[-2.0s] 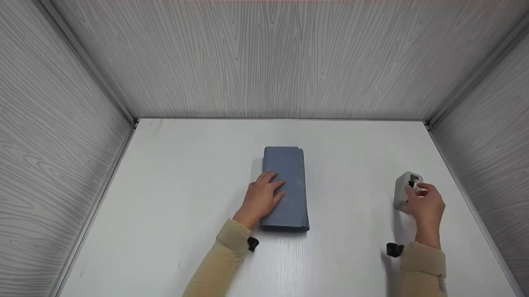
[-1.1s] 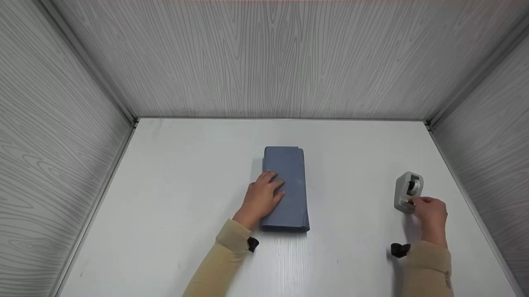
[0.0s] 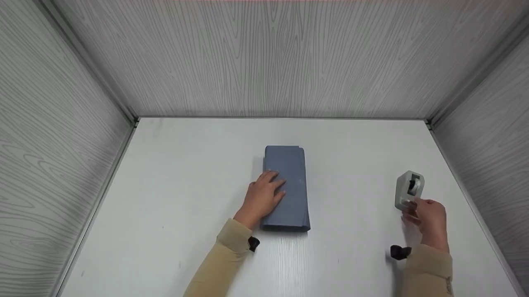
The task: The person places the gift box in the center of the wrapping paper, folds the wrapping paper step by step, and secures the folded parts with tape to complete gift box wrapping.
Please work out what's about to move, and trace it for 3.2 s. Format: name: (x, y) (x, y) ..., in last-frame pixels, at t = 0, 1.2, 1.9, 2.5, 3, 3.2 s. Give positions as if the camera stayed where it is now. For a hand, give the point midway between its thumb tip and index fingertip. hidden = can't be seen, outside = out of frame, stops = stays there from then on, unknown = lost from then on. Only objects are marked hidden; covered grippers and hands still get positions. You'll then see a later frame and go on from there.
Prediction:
piece of clear tape: (411, 200) (410, 208) (410, 208) (408, 206) (371, 191) (347, 187)
right hand: (412, 197) (406, 209) (408, 208) (407, 206) (366, 189) (343, 186)

